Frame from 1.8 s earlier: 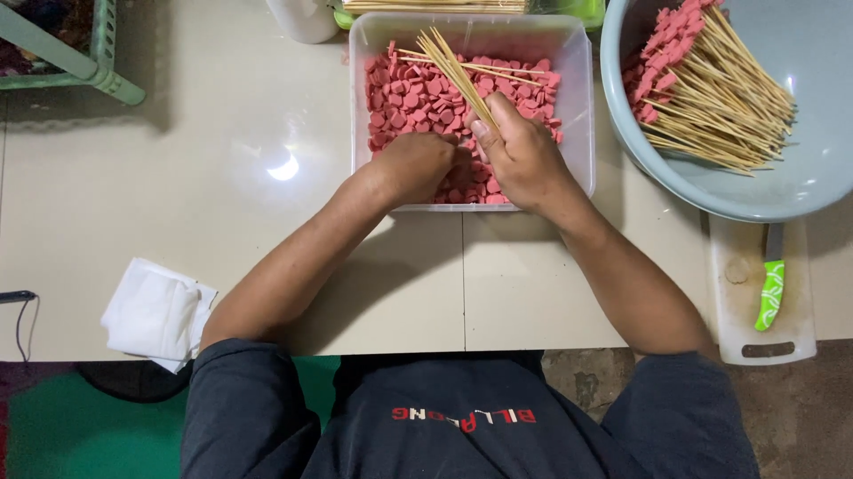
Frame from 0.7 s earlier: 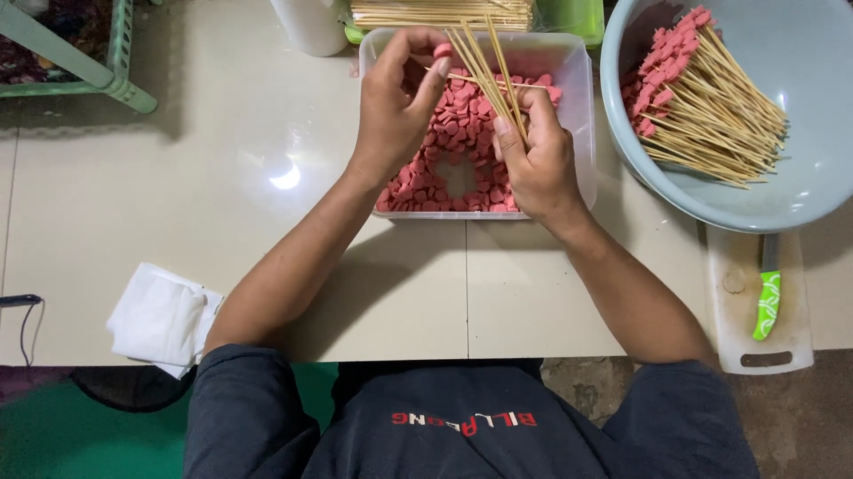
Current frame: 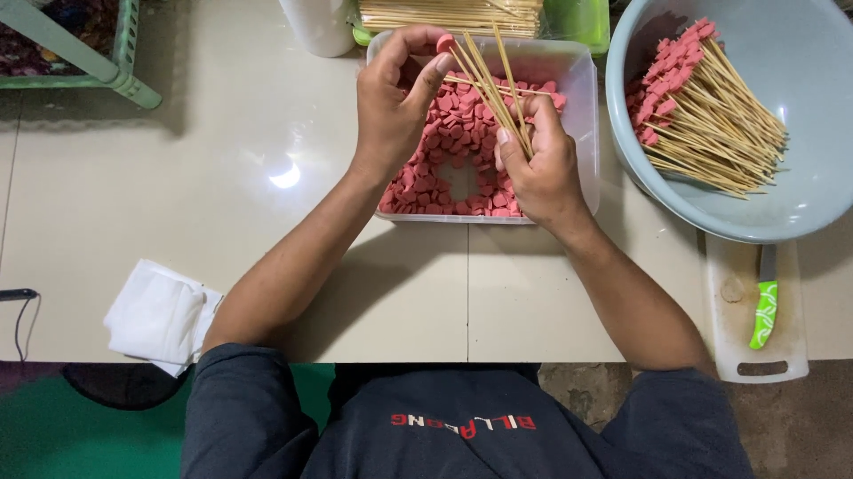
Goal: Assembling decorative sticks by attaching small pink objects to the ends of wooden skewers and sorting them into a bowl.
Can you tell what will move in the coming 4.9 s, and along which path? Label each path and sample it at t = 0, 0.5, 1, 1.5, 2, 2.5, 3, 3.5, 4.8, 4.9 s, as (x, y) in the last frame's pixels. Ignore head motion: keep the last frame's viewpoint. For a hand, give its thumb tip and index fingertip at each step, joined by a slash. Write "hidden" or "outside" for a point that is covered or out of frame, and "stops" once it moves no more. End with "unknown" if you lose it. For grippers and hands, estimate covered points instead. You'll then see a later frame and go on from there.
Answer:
bundle of wooden skewers: (500, 98) (500, 99) (504, 98) (506, 98) (509, 99) (509, 96) (514, 101) (509, 73) (464, 74) (466, 75)
left hand: (453, 60)/(450, 39) (454, 61)/(450, 36) (452, 58)/(453, 32) (449, 61)/(455, 33) (459, 69)/(453, 27) (456, 69)/(461, 41) (457, 72)/(461, 37) (489, 172)/(490, 166) (474, 179)/(471, 165) (474, 179)/(470, 165)
right hand: (504, 137)/(510, 117) (504, 138)/(511, 116) (503, 137)/(511, 118) (505, 136)/(514, 115) (506, 136)/(515, 112) (508, 135)/(515, 112) (510, 131)/(518, 111) (507, 99)/(500, 99) (480, 91)/(481, 83) (482, 90)/(484, 83)

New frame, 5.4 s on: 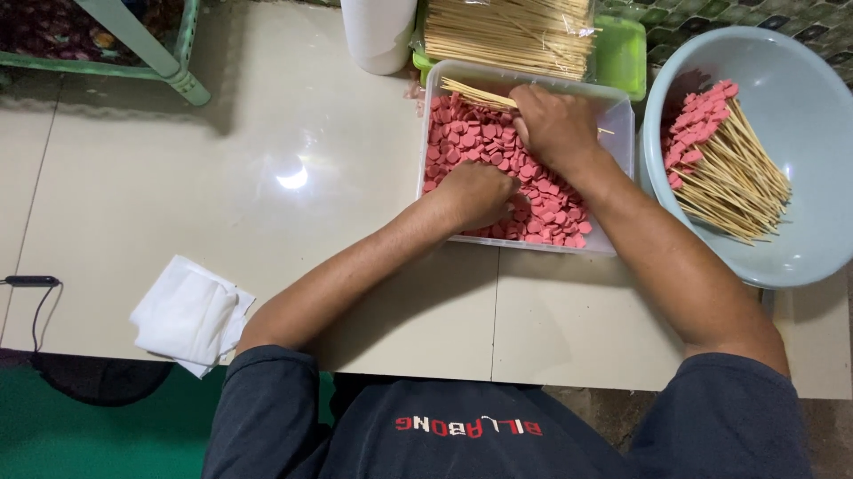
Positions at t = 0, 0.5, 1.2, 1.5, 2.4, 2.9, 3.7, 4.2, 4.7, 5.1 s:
bundle of wooden skewers: (504, 102) (507, 97) (597, 118) (588, 137) (556, 153) (580, 147) (577, 157) stops
left hand: (512, 206)/(499, 197) (511, 206)/(498, 197) (501, 207)/(492, 196) (501, 204)/(498, 193) (508, 217)/(517, 201) (513, 172)/(539, 151) (526, 118)/(527, 99) (526, 118)/(527, 106) (525, 119)/(528, 101) (521, 122)/(538, 97)
right hand: (520, 109)/(523, 103) (530, 103)/(521, 93) (587, 149)/(572, 142) (580, 164)/(562, 156) (560, 179)/(539, 174) (575, 179)/(563, 163) (569, 192)/(565, 169) stops

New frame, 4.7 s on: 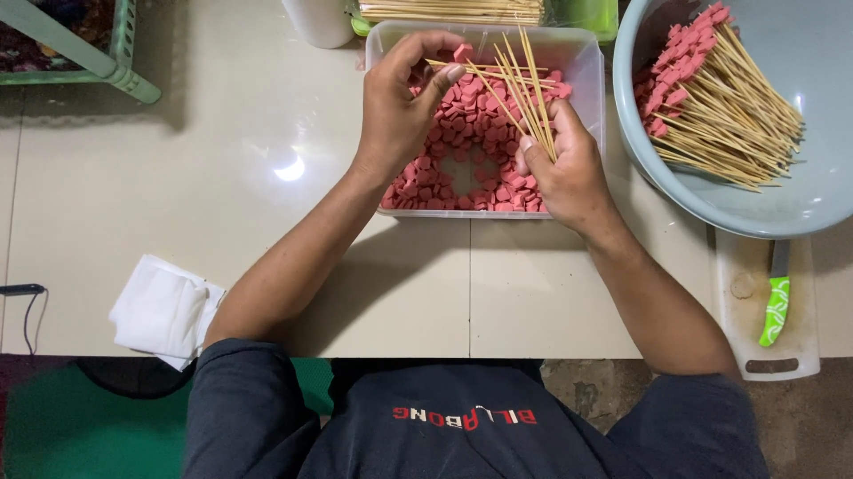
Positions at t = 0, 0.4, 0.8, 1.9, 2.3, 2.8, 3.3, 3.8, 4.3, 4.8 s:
bundle of wooden skewers: (533, 104) (534, 104) (535, 103) (534, 105) (554, 81) (474, 15) (471, 13) outside (492, 4) (519, 95)
small pink piece: (462, 53) (467, 49) (470, 51) (485, 43) (491, 40) (397, 39) (397, 39) (397, 39) hidden hidden
left hand: (464, 69)/(462, 47) (461, 73)/(471, 40) (462, 73)/(474, 48) (442, 81)/(468, 47) (482, 175)/(487, 169) (482, 170)/(469, 160) (482, 168)/(462, 161) (474, 171)/(462, 163) (481, 178)/(469, 165) (484, 177)/(478, 168)
right hand: (527, 144)/(521, 116) (529, 144)/(522, 115) (530, 143)/(523, 114) (527, 142)/(521, 109) (545, 118)/(531, 113) (501, 34)/(495, 18) (501, 30)/(491, 17) (504, 15)/(499, 6) (498, 37)/(487, 38) (515, 121)/(500, 121)

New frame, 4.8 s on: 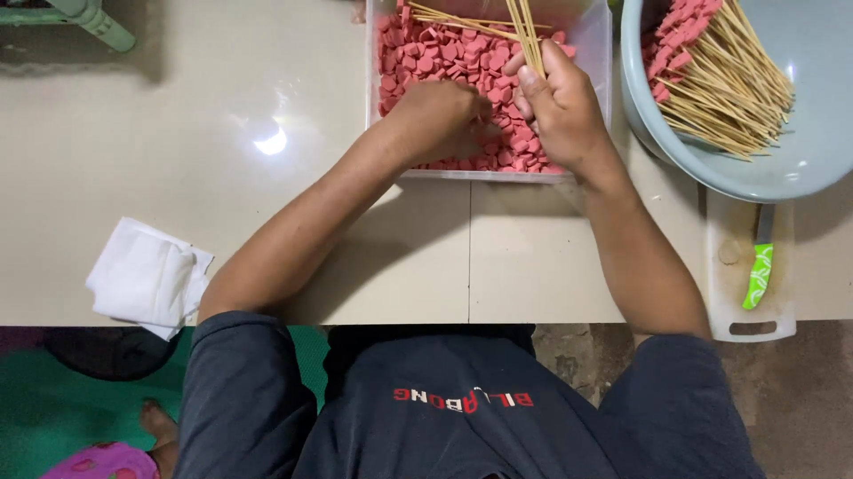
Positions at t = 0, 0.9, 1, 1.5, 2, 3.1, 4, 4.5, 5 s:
bundle of wooden skewers: (529, 43) (503, 53) (502, 53) (504, 50) (535, 31) (530, 44) (535, 40) (539, 39) (546, 37)
left hand: (485, 134)/(479, 125) (459, 155)/(476, 155) (461, 154)/(476, 155) (460, 164)/(472, 164) (478, 100)/(490, 89) (470, 14)/outside (476, 22)/outside (474, 28)/outside (466, 36)/(467, 7)
right hand: (523, 71)/(507, 70) (514, 84)/(505, 82) (514, 84)/(505, 83) (517, 86)/(510, 85) (535, 69)/(524, 60) (523, 74)/(527, 59) stops

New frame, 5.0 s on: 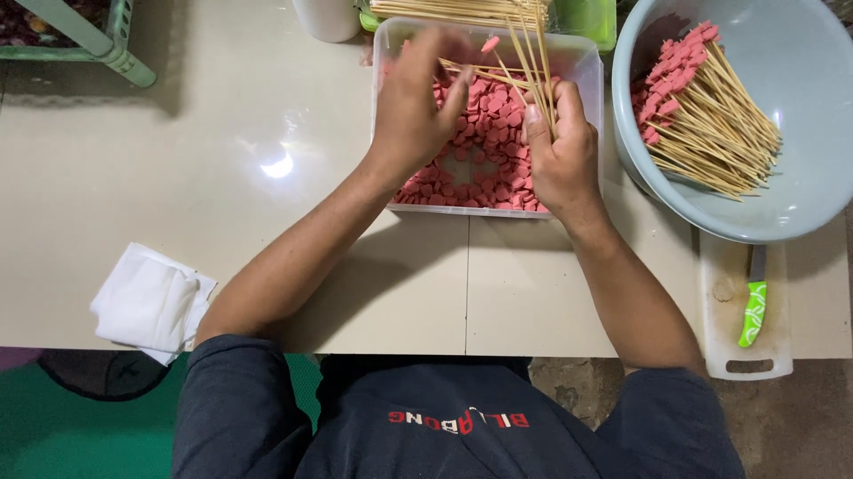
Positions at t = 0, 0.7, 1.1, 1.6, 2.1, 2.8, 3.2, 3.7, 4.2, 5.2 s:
bundle of wooden skewers: (540, 82) (477, 43) (455, 22) (456, 25) outside (515, 77) (506, 89) (506, 87) (518, 77) (513, 86)
small pink piece: (490, 44) (401, 39) hidden hidden hidden hidden hidden hidden hidden hidden
left hand: (466, 81)/(467, 56) (478, 172)/(484, 168) (479, 171)/(475, 167) (478, 172)/(474, 166) (482, 174)/(475, 167) (463, 169)/(491, 170) (462, 178)/(488, 176) (467, 183)/(469, 184) (488, 140)/(489, 131) (466, 51)/(478, 35)
right hand: (532, 108)/(528, 98) (500, 55)/(495, 58) (468, 34)/(458, 19) (472, 38)/(464, 22) (504, 21)/(496, 22) (513, 103)/(501, 103) (511, 119)/(499, 115) (513, 120)/(501, 114) (518, 114)/(508, 110) (514, 124)/(519, 104)

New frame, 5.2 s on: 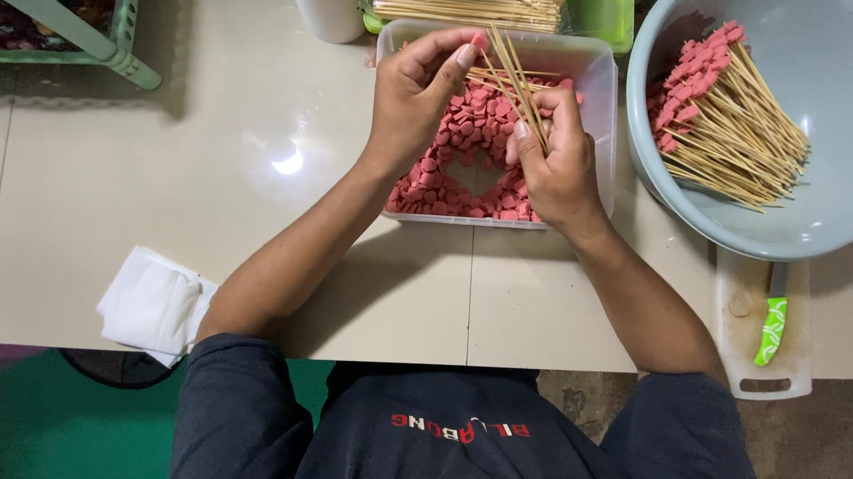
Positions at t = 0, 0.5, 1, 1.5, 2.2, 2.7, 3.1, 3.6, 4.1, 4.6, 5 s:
bundle of wooden skewers: (521, 90) (522, 91) (524, 89) (532, 86) (535, 87) (536, 87) (537, 87) (554, 77) (491, 58) (465, 48) (475, 23)
small pink piece: (478, 43) (480, 44) (483, 43) (497, 41) (500, 46) (501, 44) (501, 47) (504, 46) (435, 57) hidden hidden
left hand: (472, 55)/(485, 38) (476, 58)/(489, 41) (478, 62)/(490, 36) (479, 85)/(498, 24) (484, 86)/(502, 26) (479, 91)/(503, 33) (479, 94)/(508, 40) (485, 123)/(494, 100) (508, 183)/(512, 165) (499, 183)/(500, 167) (501, 180)/(488, 174)
right hand: (521, 129)/(527, 109) (523, 128)/(527, 108) (524, 128)/(530, 108) (527, 124)/(534, 106) (530, 124)/(538, 103) (529, 124)/(536, 103) (531, 124)/(537, 104) (542, 112)/(538, 103) (508, 87)/(497, 72) (486, 58)/(481, 52) (496, 33)/(489, 28)

